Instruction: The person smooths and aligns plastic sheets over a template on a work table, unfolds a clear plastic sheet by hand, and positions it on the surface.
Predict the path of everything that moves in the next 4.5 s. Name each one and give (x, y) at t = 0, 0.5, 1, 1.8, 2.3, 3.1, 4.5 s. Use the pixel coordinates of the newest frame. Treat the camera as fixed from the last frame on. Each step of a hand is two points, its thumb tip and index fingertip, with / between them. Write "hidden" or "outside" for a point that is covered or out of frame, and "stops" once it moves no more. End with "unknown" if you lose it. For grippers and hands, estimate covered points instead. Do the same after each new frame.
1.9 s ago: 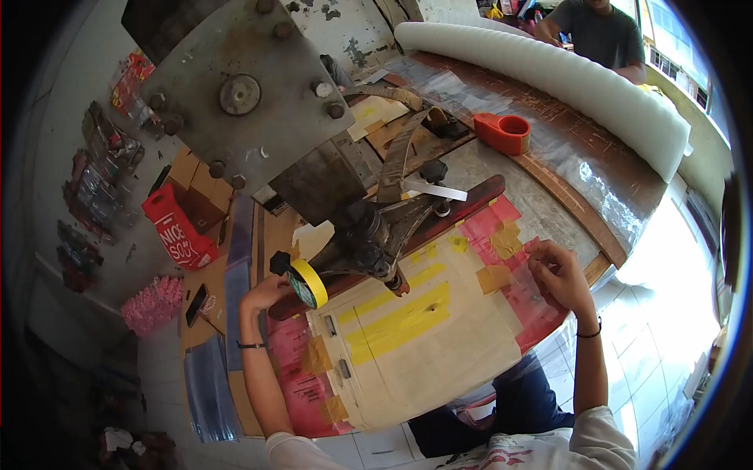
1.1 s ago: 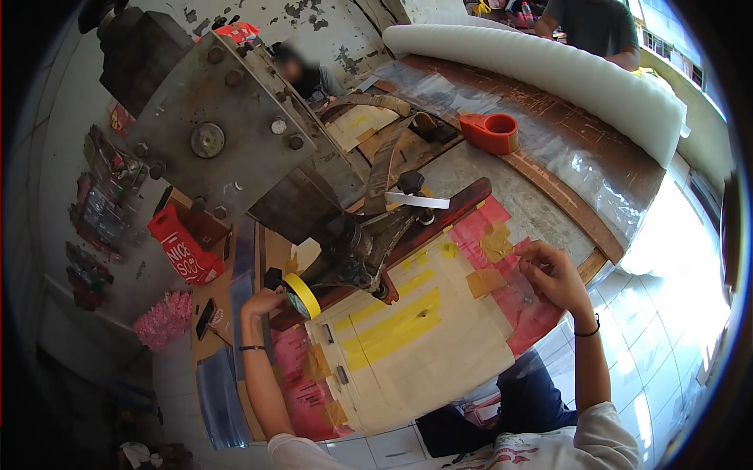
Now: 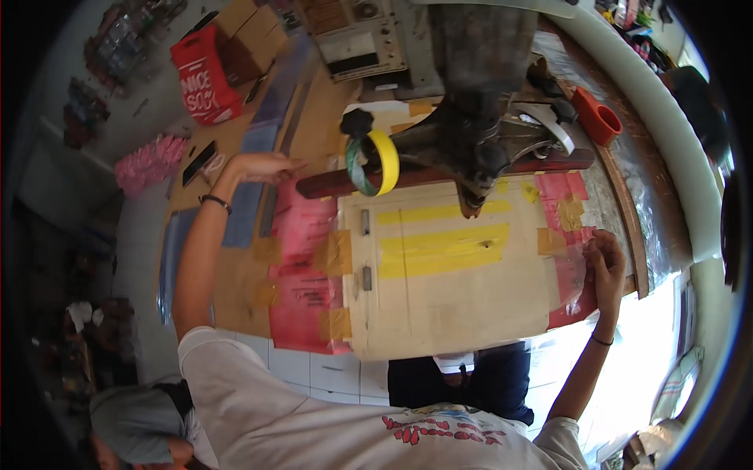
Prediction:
pink plastic sheet with tape tabs: (306, 261) (299, 275) (299, 289) (301, 292) (303, 292) (300, 280) (299, 292)
clear plastic sheet: (547, 294) (536, 297) (534, 295) (530, 297) (533, 300) (533, 303) hidden
left hand: (303, 163)/(292, 183) (270, 205)/(278, 198) (269, 265)/(272, 258) (269, 261)/(271, 244) (280, 276)/(269, 251) (261, 277)/(260, 275) (252, 283)/(252, 279)

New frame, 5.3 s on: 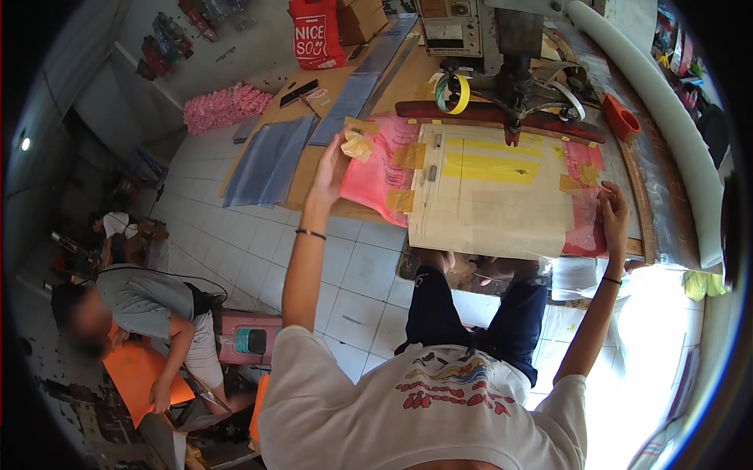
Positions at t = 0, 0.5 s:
left hand: (336, 136)/(356, 131) (327, 163)/(372, 157)

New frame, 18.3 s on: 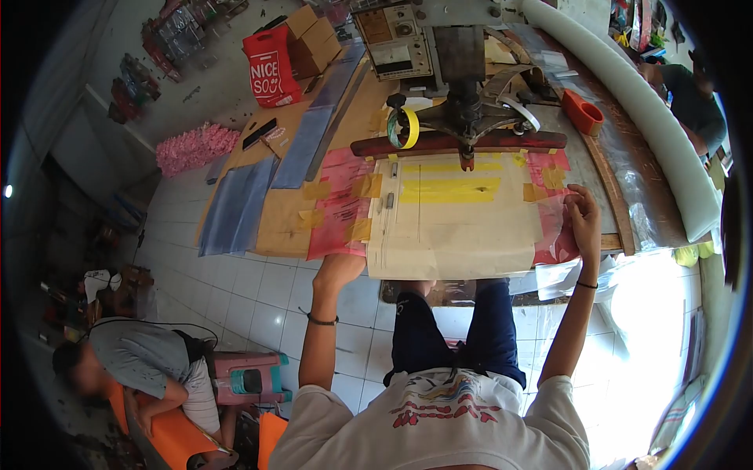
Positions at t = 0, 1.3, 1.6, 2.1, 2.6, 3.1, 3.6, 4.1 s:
clear plastic sheet: (526, 244) (525, 246) (522, 250) (524, 247) (524, 242) (525, 244) (523, 248) (544, 263)
left hand: (368, 253)/(361, 251) (373, 229)/(365, 223) (369, 239)/(365, 230) (422, 188)/(405, 170) (360, 202)/(337, 181) (323, 226)/(302, 210) (385, 224)/(366, 198) (443, 212)/(440, 204)
right hand: (571, 201)/(569, 188) (570, 201)/(568, 188) (569, 203)/(567, 190) (570, 201)/(569, 189) (571, 198)/(570, 188) (571, 198)/(570, 186) (570, 201)/(568, 188) (598, 206)/(602, 191)

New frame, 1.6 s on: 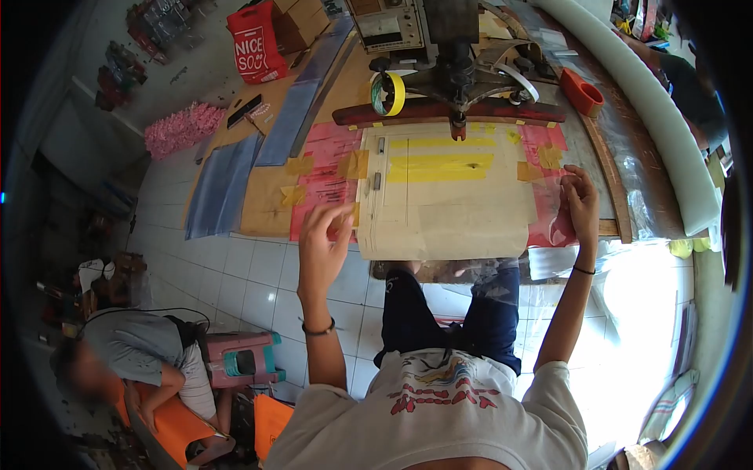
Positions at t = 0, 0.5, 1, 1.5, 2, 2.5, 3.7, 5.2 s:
clear plastic sheet: (515, 230) (518, 228) (518, 223) (519, 224) (516, 228) (539, 247) (532, 246) (537, 238)
left hand: (352, 218)/(348, 208) (409, 162)/(392, 143) (342, 178)/(319, 156) (306, 203)/(284, 187) (368, 201)/(348, 173) (430, 189)/(427, 180) (488, 194)/(482, 173) (446, 193)/(443, 171)
right hand: (566, 184)/(564, 170) (568, 182)/(566, 169) (568, 179)/(567, 168) (569, 179)/(568, 166) (567, 182)/(565, 168) (599, 189)/(603, 175) (556, 198)/(550, 192) (597, 173)/(599, 152)

